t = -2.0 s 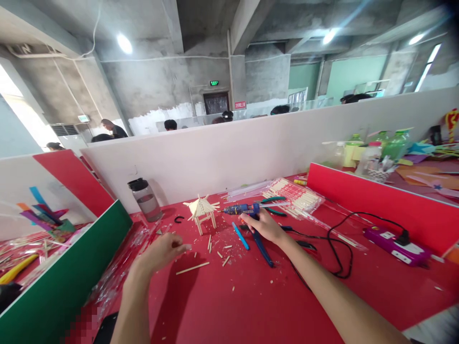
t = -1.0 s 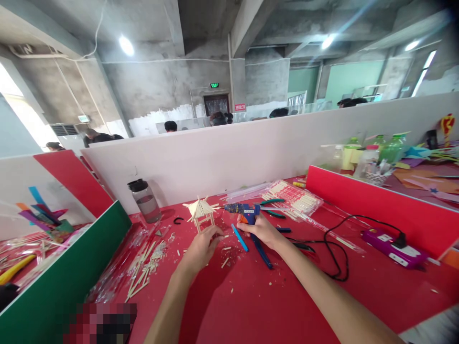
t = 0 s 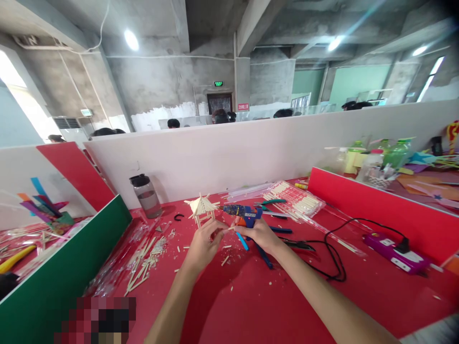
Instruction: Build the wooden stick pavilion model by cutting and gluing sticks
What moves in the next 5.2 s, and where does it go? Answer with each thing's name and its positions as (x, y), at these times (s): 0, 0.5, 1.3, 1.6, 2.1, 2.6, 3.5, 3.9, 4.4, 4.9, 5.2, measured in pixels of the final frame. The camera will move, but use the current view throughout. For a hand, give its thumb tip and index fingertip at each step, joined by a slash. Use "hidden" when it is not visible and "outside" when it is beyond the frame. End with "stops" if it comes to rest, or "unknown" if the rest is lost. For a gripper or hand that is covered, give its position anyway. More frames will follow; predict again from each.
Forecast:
blue hot glue gun: (245, 214) (245, 212) (244, 212) (248, 206) (248, 205) (250, 212) (248, 214) (248, 215) (247, 216) (245, 219) (245, 220)
short wooden stick: (229, 229) (229, 226) (227, 222) (218, 219) (218, 218) (216, 217) stops
left hand: (225, 230)/(228, 232) (228, 229)/(228, 229) (229, 225)/(228, 227) (221, 221)/(219, 221) (219, 220)/(220, 226) (214, 221)/(215, 223) (215, 221)/(217, 224) (214, 222)/(216, 225) (214, 223)/(215, 225) (213, 224)/(213, 227) (214, 224)/(212, 229)
right hand: (235, 227)/(236, 226) (233, 225)/(236, 225) (233, 225)/(235, 225) (245, 209)/(239, 217) (246, 211)/(239, 216) (248, 215)/(250, 228) (245, 216)/(255, 230) (245, 218)/(251, 232) (244, 220)/(245, 227) (242, 222)/(244, 226) (240, 224)/(243, 228)

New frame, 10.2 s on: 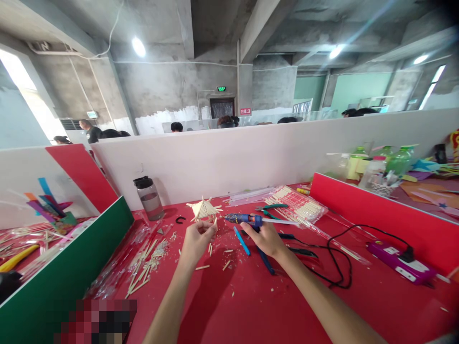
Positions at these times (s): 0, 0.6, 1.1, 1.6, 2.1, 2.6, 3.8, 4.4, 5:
blue hot glue gun: (247, 220) (249, 220) (257, 219) (261, 220) (264, 206) (255, 211) stops
short wooden stick: (215, 222) (216, 223) (216, 223) (219, 224) (220, 224) (220, 226) (225, 226) stops
left hand: (218, 226)/(214, 230) (219, 227)/(216, 232) (219, 227)/(216, 231) (220, 227)/(217, 232) (222, 228)/(218, 233) (222, 230)/(219, 234) (228, 231)/(225, 235) (227, 232)/(224, 238) (227, 233)/(223, 240)
right hand: (244, 223)/(244, 228) (248, 222)/(250, 235) (257, 221)/(254, 235) (264, 220)/(260, 236) (259, 217)/(259, 219) (261, 218)/(264, 211) (226, 229)/(226, 230) stops

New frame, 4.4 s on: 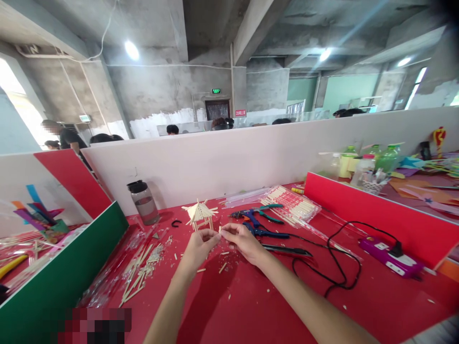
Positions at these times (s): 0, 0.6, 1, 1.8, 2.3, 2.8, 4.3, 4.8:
short wooden stick: (219, 230) (220, 230) (222, 229) (223, 230) (223, 229) (221, 226) (228, 221) (219, 220)
left hand: (222, 235)/(220, 241) (223, 235)/(219, 243) (224, 235)/(221, 237) (220, 235)/(221, 229) (220, 234)/(219, 231) (218, 235)/(221, 232) (171, 215)/(171, 215) (162, 202)/(164, 204)
right hand: (221, 233)/(221, 233) (221, 233)/(220, 235) (223, 231)/(222, 234) (225, 231)/(225, 236) (226, 230)/(223, 233) (224, 228)/(223, 232) (230, 221)/(232, 223) (221, 219)/(224, 219)

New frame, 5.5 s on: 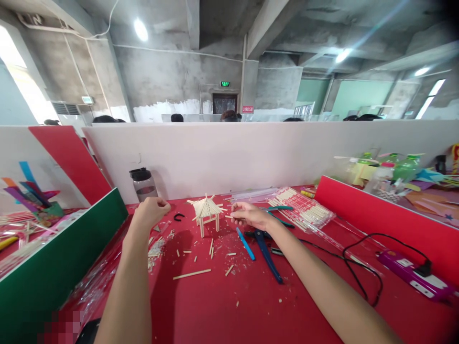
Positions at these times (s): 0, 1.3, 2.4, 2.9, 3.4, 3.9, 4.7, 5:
short wooden stick: (229, 217) (229, 214) (225, 210) stops
left hand: (169, 208)/(167, 211) (171, 209)/(173, 211) (209, 205)/(207, 196) (209, 205)/(207, 197) (208, 205)/(206, 199) stops

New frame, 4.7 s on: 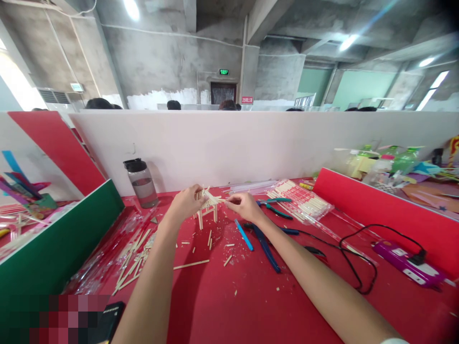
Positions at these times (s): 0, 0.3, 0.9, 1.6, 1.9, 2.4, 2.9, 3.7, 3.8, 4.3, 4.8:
left hand: (207, 197)/(204, 193) (206, 197)/(203, 193) (207, 197)/(203, 192) (206, 196)/(203, 194) (206, 197)/(202, 194) (206, 197)/(202, 196) (205, 196)/(202, 190) (198, 210)/(193, 212) (197, 209)/(194, 211) (200, 208)/(198, 213) (194, 192)/(194, 187)
right hand: (225, 202)/(225, 206) (225, 203)/(225, 206) (225, 205)/(224, 205) (226, 203)/(224, 201) (226, 203)/(224, 203) (225, 202)/(225, 204) (226, 208)/(224, 206) (218, 219)/(217, 219) (218, 218)/(216, 218) (216, 217)/(213, 211) (209, 219)/(215, 216)

